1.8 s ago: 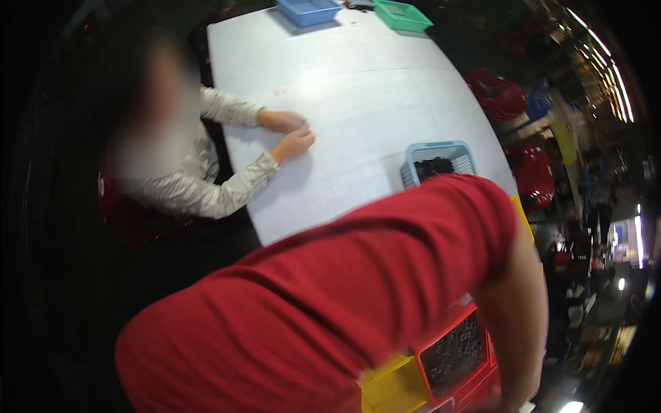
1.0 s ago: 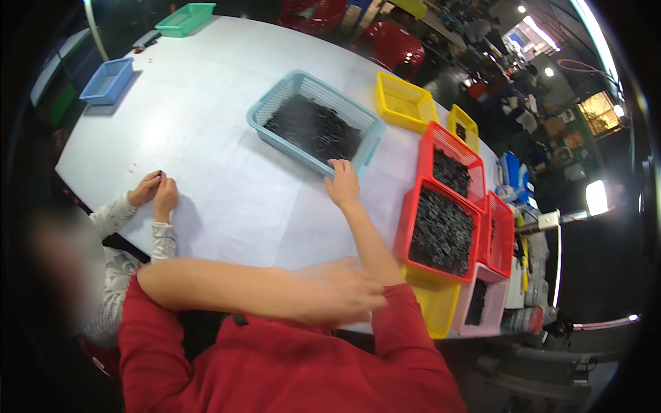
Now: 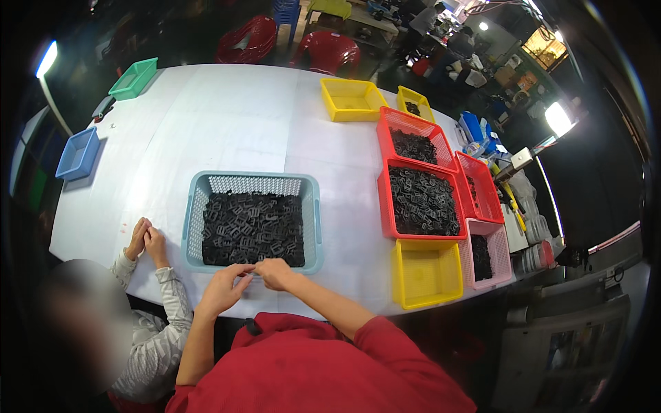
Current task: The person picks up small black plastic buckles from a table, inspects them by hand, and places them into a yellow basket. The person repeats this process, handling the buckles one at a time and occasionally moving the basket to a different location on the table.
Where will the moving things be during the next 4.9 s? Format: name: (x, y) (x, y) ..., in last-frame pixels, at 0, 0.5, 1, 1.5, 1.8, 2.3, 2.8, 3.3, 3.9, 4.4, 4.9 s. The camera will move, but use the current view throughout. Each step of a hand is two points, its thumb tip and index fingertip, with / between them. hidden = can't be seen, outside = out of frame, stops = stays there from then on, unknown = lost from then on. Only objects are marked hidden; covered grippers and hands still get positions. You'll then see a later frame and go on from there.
light blue perforated basket of black buckles: (253, 223) (231, 239) (189, 266) (213, 272) (240, 261) (243, 263) (242, 256) (245, 244) (245, 242) (241, 250) (234, 260)
dark red plastic chair: outside outside outside outside outside (300, 405) (359, 408) (355, 412) hidden hidden hidden
left hand: (249, 279)/(251, 268) (229, 268)/(229, 267) (239, 265)/(234, 271) (235, 266)/(232, 264) (244, 320)/(227, 315) outside outside outside outside (235, 403)/(232, 401) (264, 404)/(262, 402)
right hand: (266, 277)/(255, 271) (295, 242)/(299, 219) (317, 245)/(320, 239) (314, 239)/(318, 230) (308, 236)/(312, 225) (305, 235)/(305, 223) (311, 228)/(309, 216) (312, 227)/(313, 216) (318, 230)/(320, 219) (313, 233)/(316, 224) (311, 243)/(317, 234)

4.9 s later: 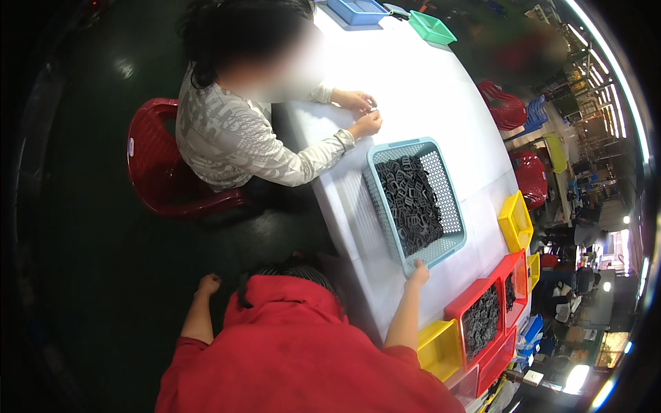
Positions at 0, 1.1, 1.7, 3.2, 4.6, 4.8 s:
left hand: (220, 280)/(218, 277) (242, 281)/(243, 275) (247, 270)/(246, 266) (240, 293)/(241, 287) (241, 289)/(243, 282) (241, 287)/(243, 280)
right hand: (417, 258)/(422, 259) (425, 252)/(426, 250) (425, 251)/(426, 248) (431, 248)/(431, 245) stops

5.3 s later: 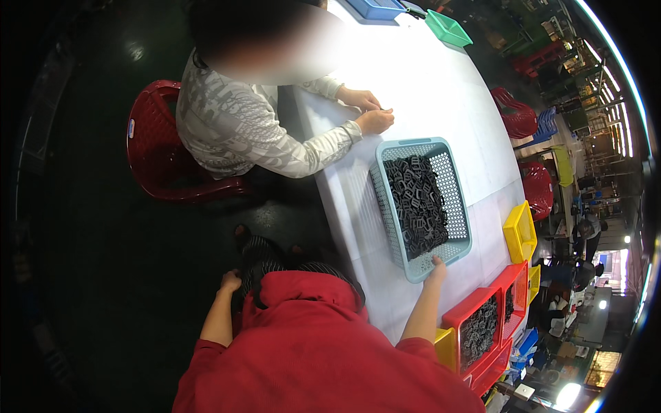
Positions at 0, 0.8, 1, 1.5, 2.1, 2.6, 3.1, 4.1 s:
light blue perforated basket of black buckles: (421, 206) (421, 206) (421, 206) (420, 207) (419, 207) (418, 208) (411, 208) (379, 216)
left hand: (237, 279)/(239, 272) (237, 278)/(240, 272) (237, 278)/(240, 272) (237, 277)/(238, 272) (236, 278)/(238, 271) (232, 277)/(233, 270) (259, 243)/(260, 239) (312, 200)/(317, 183)
right hand: (434, 256)/(433, 253) (433, 256)/(432, 254) (434, 256)/(432, 254) (433, 257)/(432, 255) (432, 258)/(431, 255) (431, 259)/(430, 257) (426, 261)/(425, 258) (414, 265)/(413, 258)

